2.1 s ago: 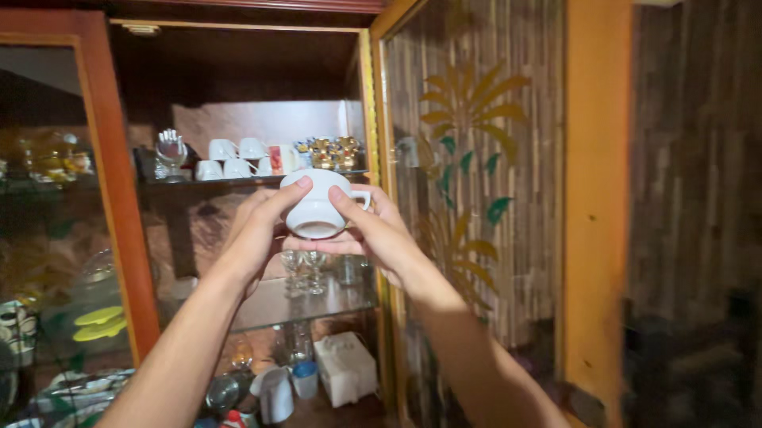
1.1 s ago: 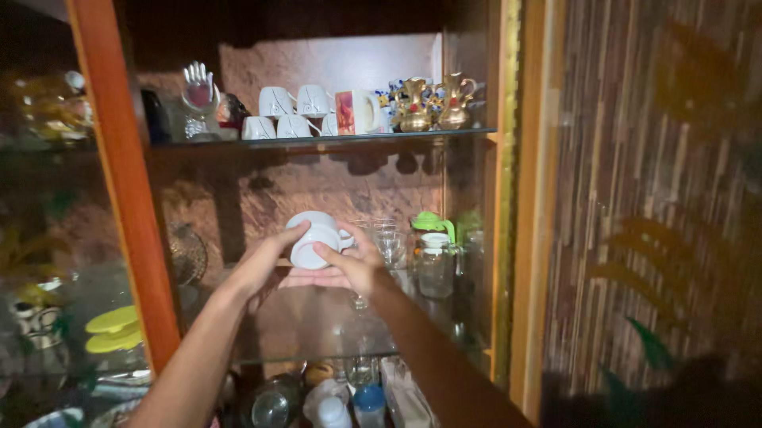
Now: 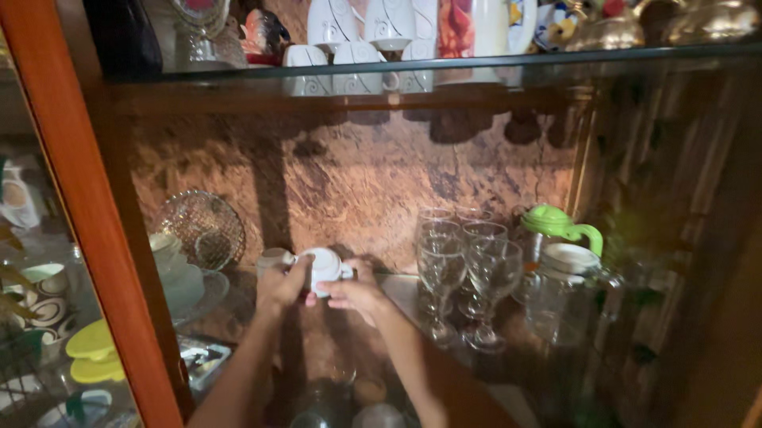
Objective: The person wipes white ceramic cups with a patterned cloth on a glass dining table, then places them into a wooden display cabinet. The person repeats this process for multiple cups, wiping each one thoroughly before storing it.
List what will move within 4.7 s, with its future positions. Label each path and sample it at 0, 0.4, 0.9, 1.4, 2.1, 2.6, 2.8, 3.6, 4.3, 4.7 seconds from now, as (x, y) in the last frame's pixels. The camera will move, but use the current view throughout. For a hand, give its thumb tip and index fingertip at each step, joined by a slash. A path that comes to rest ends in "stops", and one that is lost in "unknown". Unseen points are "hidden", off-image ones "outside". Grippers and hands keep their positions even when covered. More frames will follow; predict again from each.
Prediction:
left hand: (310, 256)/(298, 268) (311, 257)/(309, 272) (313, 255)/(308, 267) (310, 246)/(310, 257) (297, 277)/(299, 282) (310, 278)/(308, 276) (310, 278)/(307, 277) (303, 277)/(304, 281) (318, 231)/(315, 245) (354, 216)/(351, 226)
right hand: (323, 287)/(345, 264) (324, 280)/(335, 270) (325, 275)/(332, 267) (324, 265)/(330, 257) (328, 274)/(350, 255) (328, 272)/(349, 253) (327, 272)/(349, 255) (325, 274)/(350, 253) (346, 221)/(349, 224) (393, 185)/(403, 206)

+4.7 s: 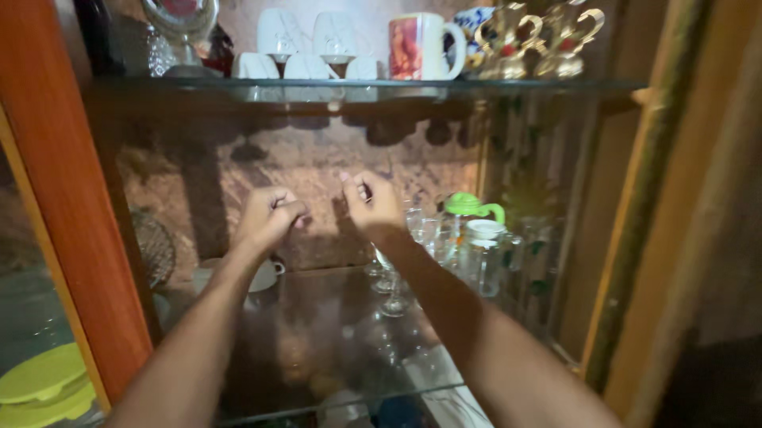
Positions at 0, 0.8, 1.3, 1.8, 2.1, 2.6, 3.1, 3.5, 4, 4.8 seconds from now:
left hand: (303, 207)/(301, 217) outside/(708, 272) unknown

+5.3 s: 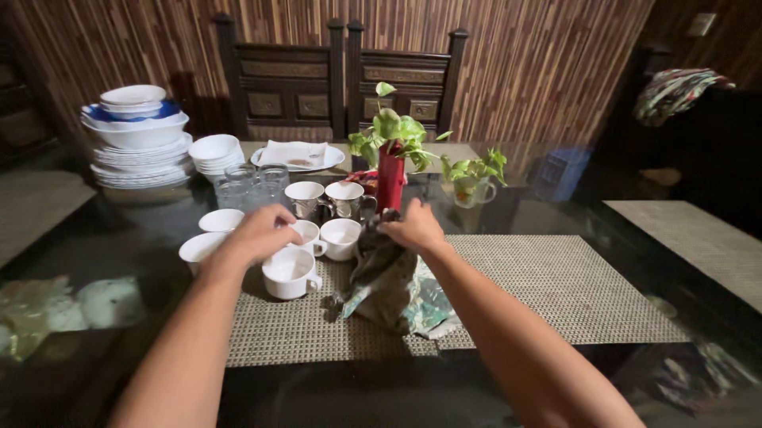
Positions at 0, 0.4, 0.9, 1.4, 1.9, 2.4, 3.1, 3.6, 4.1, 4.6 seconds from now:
white ceramic cup: (289, 272) (301, 275) (294, 249) (332, 204) (329, 205) (320, 211) (316, 197) (309, 196) (324, 198) (309, 196)
patterned cloth: (393, 283) (395, 272) (392, 272) (400, 277) (379, 278) (370, 287) (365, 265) (366, 279) (358, 266) (372, 288)
left hand: (298, 241)/(291, 225) (311, 299)/(289, 245) (300, 276)/(278, 225) (335, 232)/(330, 178) (328, 200)/(326, 178) (310, 186)/(320, 191) (315, 186)/(312, 167) (283, 160)/(315, 173) (313, 179)/(318, 174) (288, 166)/(304, 168)
right hand: (380, 226)/(413, 210) (397, 197)/(386, 205) (390, 179)/(391, 186) (344, 201)/(344, 193) (335, 221)/(325, 201) (321, 243)/(317, 218) (348, 210)/(324, 192) (316, 214)/(307, 206) (337, 178)/(318, 189) (321, 232)/(303, 205)

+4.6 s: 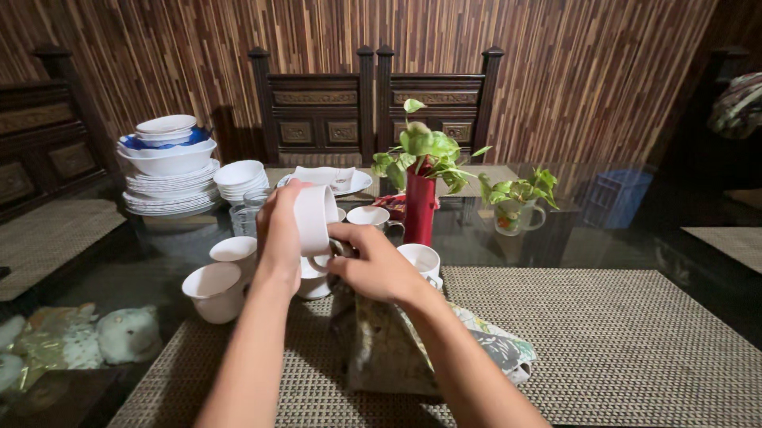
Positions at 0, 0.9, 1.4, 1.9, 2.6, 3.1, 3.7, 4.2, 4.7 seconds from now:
white ceramic cup: (314, 220) (320, 214) (321, 208) (331, 211) (326, 206) (313, 210) (334, 208) (339, 206) (320, 214)
patterned cloth: (393, 339) (363, 318) (355, 311) (345, 297) (344, 288) (353, 323) (349, 320) (363, 311) (373, 321)
left hand: (291, 184)/(311, 187) (303, 188)/(315, 189) (289, 178)/(324, 197) (323, 202)/(329, 194) (333, 204)/(333, 193) (292, 177)/(322, 189) (312, 199)/(329, 193) (348, 197)/(345, 195) (283, 165)/(322, 180)
right hand: (329, 264)/(307, 231) (316, 257)/(310, 225) (323, 237)/(319, 222) (341, 204)/(323, 215) (351, 193)/(334, 203) (307, 247)/(313, 229) (332, 218)/(332, 217) (348, 207)/(344, 202) (333, 256)/(320, 219)

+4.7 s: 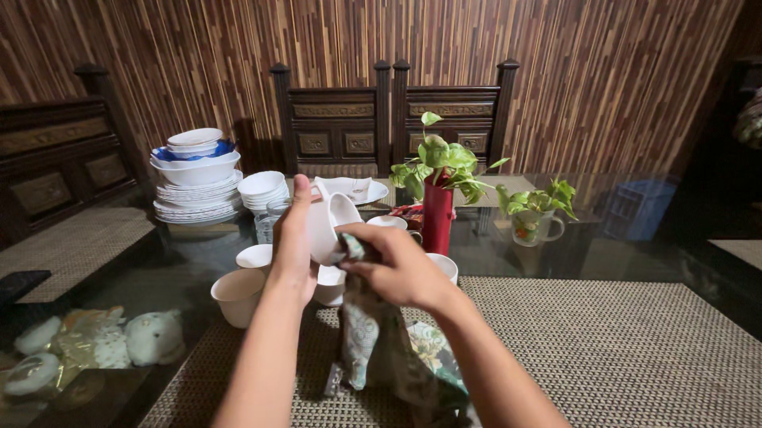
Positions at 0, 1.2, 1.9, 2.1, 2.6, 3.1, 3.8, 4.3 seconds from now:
white ceramic cup: (331, 228) (340, 252) (339, 226) (342, 232) (334, 232) (351, 228) (334, 214) (341, 242)
patterned cloth: (383, 335) (362, 332) (358, 324) (360, 325) (362, 325) (369, 321) (352, 314) (365, 333)
left hand: (297, 180)/(333, 195) (347, 198)/(357, 220) (307, 188)/(330, 193) (307, 184)/(339, 198) (297, 193)/(330, 202) (333, 199)/(350, 204) (302, 177)/(313, 183) (344, 195)/(355, 205)
right hand: (344, 269)/(331, 233) (361, 240)/(363, 222) (348, 237)/(351, 250) (362, 232)/(369, 233) (353, 236)/(365, 228) (386, 228)/(388, 208) (336, 222)/(340, 243) (376, 228)/(374, 203)

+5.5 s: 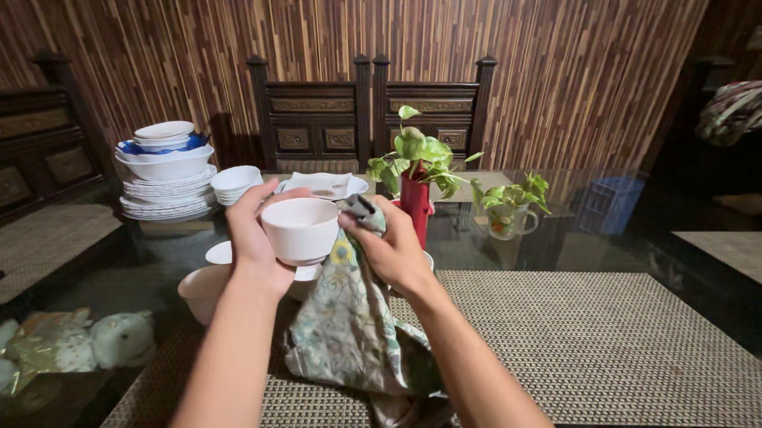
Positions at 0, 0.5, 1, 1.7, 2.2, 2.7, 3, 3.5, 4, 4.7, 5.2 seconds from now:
white ceramic cup: (300, 229) (305, 225) (306, 226) (314, 225) (317, 223) (347, 207) (342, 194) (342, 205) (314, 190) (339, 208) (311, 207)
patterned cloth: (351, 315) (358, 311) (354, 306) (357, 302) (358, 304) (366, 299) (363, 306) (367, 305) (347, 310) (362, 297) (352, 315)
left hand: (270, 180)/(308, 188) (279, 202)/(302, 193) (287, 202)/(307, 194) (293, 198)/(313, 192) (295, 182)/(320, 185) (346, 184)/(336, 181) (349, 186)/(324, 166) (343, 192)/(334, 187) (286, 168)/(317, 162) (332, 190)/(343, 187) (283, 174)/(317, 174)
right hand: (343, 221)/(347, 213) (347, 225)/(344, 199) (357, 203)/(342, 207) (361, 199)/(346, 214) (365, 205)/(352, 210) (389, 185)/(377, 187) (385, 185)/(360, 181) (362, 197)/(351, 197) (335, 199)/(328, 188) (378, 177)/(356, 188) (328, 243)/(343, 179)

